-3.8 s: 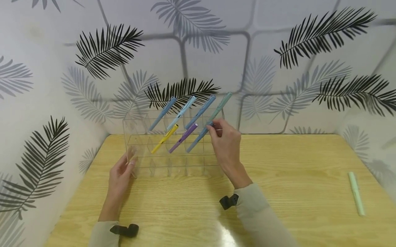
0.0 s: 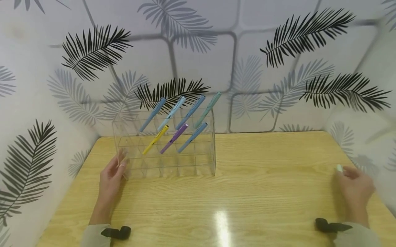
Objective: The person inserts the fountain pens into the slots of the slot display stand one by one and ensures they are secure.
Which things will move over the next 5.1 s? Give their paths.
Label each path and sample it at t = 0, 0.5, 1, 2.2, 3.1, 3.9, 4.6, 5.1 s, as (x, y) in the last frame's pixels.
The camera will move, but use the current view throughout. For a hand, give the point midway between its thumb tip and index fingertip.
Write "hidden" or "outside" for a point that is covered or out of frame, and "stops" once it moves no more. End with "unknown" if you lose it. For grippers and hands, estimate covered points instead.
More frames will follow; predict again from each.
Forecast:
pale mint green fountain pen: (343, 183) (338, 174) (323, 163) (259, 161) (200, 143) (176, 154) (174, 158) (174, 161)
right hand: (331, 165) (329, 152) (314, 144) (259, 142) (212, 129) (188, 143) (185, 148) (187, 149)

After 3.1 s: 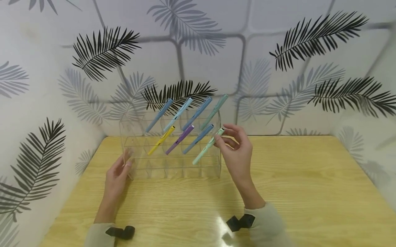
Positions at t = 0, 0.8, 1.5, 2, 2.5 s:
pale mint green fountain pen: (208, 146) (184, 156) (181, 160) stops
right hand: (219, 132) (194, 145) (191, 149) stops

